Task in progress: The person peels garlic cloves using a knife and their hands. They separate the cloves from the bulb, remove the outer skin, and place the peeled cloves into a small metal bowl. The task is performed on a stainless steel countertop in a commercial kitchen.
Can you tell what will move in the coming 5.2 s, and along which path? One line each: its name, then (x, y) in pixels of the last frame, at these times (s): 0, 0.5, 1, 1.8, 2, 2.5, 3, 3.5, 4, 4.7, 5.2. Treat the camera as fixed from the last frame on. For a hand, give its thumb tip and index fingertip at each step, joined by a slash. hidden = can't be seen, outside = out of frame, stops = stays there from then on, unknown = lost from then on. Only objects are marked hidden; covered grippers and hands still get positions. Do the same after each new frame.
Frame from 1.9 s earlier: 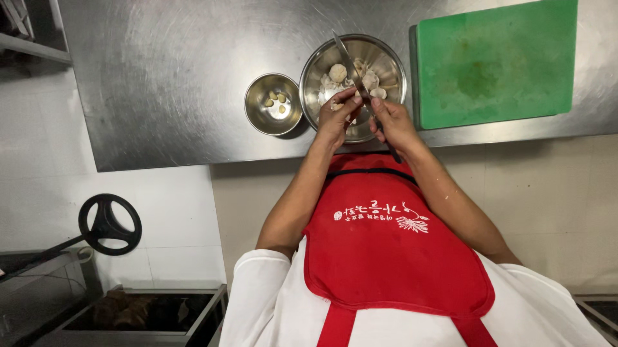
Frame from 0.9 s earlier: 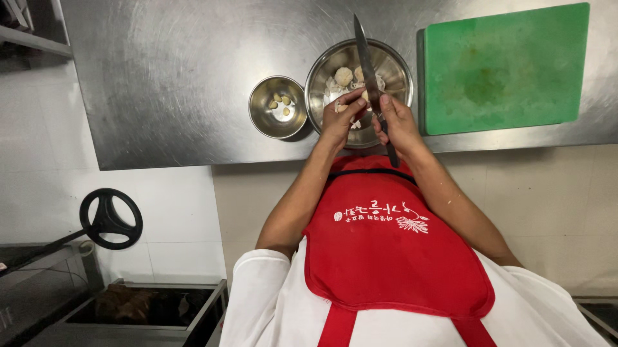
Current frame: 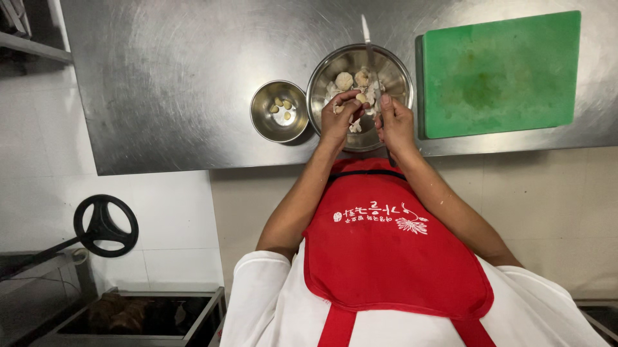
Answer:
kitchen knife: (376, 85) (361, 89) (367, 85) (358, 89) (353, 88) (360, 97) (358, 99) (361, 94) stops
right hand: (385, 96)/(375, 109) (373, 106)/(370, 91) (381, 101)/(370, 96) (371, 104)/(363, 95) (371, 106)/(361, 107) (368, 105)/(360, 101) (368, 109)/(361, 100) (371, 107)/(363, 98) (370, 109)/(364, 97) (377, 111)/(367, 99) (375, 112)/(363, 102)

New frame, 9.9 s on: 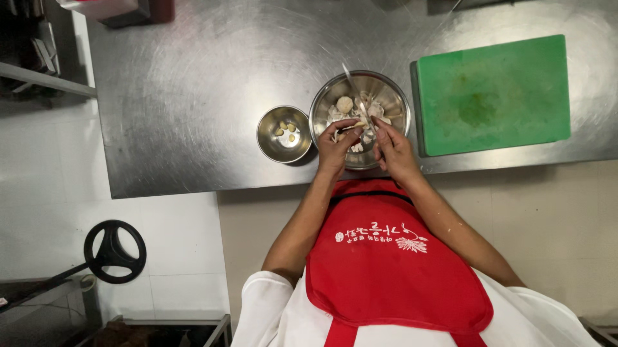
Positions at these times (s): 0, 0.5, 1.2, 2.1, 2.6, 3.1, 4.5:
kitchen knife: (367, 118) (368, 123) (367, 123) (366, 121) (365, 119) (354, 111) (363, 104)
garlic clove: (360, 123) (363, 124) (363, 123) (360, 123) (362, 122) (357, 107) (366, 109)
left hand: (357, 131)/(355, 122) (356, 128)/(354, 122) (359, 129)/(356, 120) (357, 129)/(353, 120) (360, 128)/(355, 117) (361, 115)/(356, 109) (367, 117)/(363, 114)
right hand: (380, 132)/(371, 121) (378, 139)/(370, 125) (377, 137)/(370, 124) (377, 131)/(367, 124) (376, 126)/(367, 136) (365, 118)/(356, 118) (383, 111)/(367, 104)

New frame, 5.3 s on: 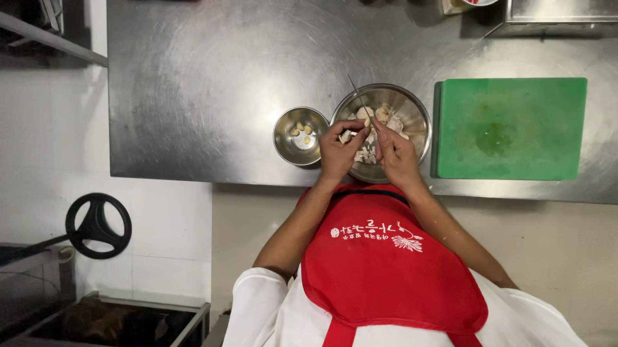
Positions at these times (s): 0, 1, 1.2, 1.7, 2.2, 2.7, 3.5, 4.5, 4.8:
kitchen knife: (372, 121) (350, 125) (354, 126) (350, 128) (357, 121) (359, 128) (363, 125) (357, 127) (365, 130)
garlic clove: (368, 122) (351, 131) (352, 127) (353, 135) (352, 129) stops
left hand: (365, 128)/(362, 123) (351, 135)/(347, 131) (351, 134)/(348, 130) (351, 137)/(348, 133) (347, 135)/(345, 128) (350, 135)/(349, 126) (349, 133)/(349, 126) stops
right hand: (382, 131)/(373, 118) (362, 143)/(356, 126) (366, 138)/(358, 125) (360, 145)/(356, 127) (370, 141)/(363, 124) (369, 140)/(362, 127) (373, 138)/(365, 125) (368, 143)/(362, 125) (375, 142)/(368, 126)

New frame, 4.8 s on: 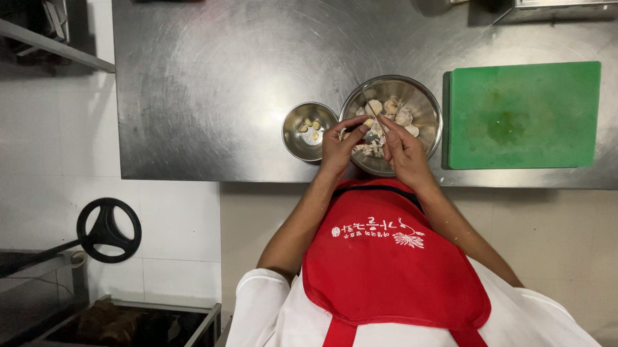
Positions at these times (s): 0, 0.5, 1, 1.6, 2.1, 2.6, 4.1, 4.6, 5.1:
kitchen knife: (379, 122) (371, 124) (370, 132) (383, 126) (366, 122) (373, 119) (376, 112) (387, 119) (380, 132)
garlic clove: (369, 122) (368, 124) (371, 124) (371, 125) (356, 126) (362, 122) hidden hidden hidden
unpeeled garlic clove: hidden hidden hidden hidden hidden hidden (329, 136) (365, 136) (362, 151)
left hand: (365, 128)/(366, 118) (364, 126)/(367, 119) (362, 127)/(366, 118) (363, 127)/(367, 119) (355, 129)/(355, 123) (359, 126)/(357, 117) (323, 119)/(334, 118) (365, 128)/(376, 117) (370, 128)/(378, 134)
right hand: (390, 134)/(381, 118) (383, 139)/(378, 122) (379, 145)/(379, 121) (392, 139)/(390, 117) (379, 139)/(373, 125) (381, 135)/(376, 119) (386, 128)/(383, 117) (397, 134)/(392, 123) (391, 140)/(385, 130)

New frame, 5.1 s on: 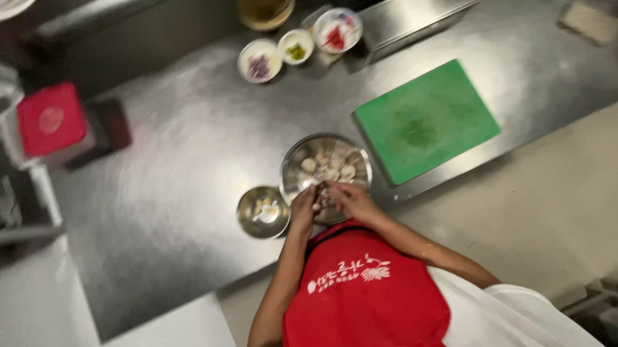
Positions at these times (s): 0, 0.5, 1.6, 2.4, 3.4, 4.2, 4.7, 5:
kitchen knife: (322, 185) (328, 164) (330, 166) (329, 154) (323, 195) (328, 172) (373, 168) (347, 172)
unpeeled garlic clove: (317, 205) (326, 177) (326, 175) (323, 174) hidden (335, 192) stops
left hand: (314, 184)/(323, 184) (320, 180)/(329, 173) (317, 180)/(326, 179) (318, 181)/(315, 169) (329, 197)/(332, 197) (332, 184)/(334, 185) (336, 188)/(330, 184) (328, 184)/(325, 179)
right hand: (333, 188)/(326, 180) (328, 181)/(326, 166) (332, 178)/(331, 161) (335, 177)/(332, 157) (335, 200)/(326, 185) (342, 187)/(344, 168) (361, 198)/(352, 194) (345, 188)/(341, 186)

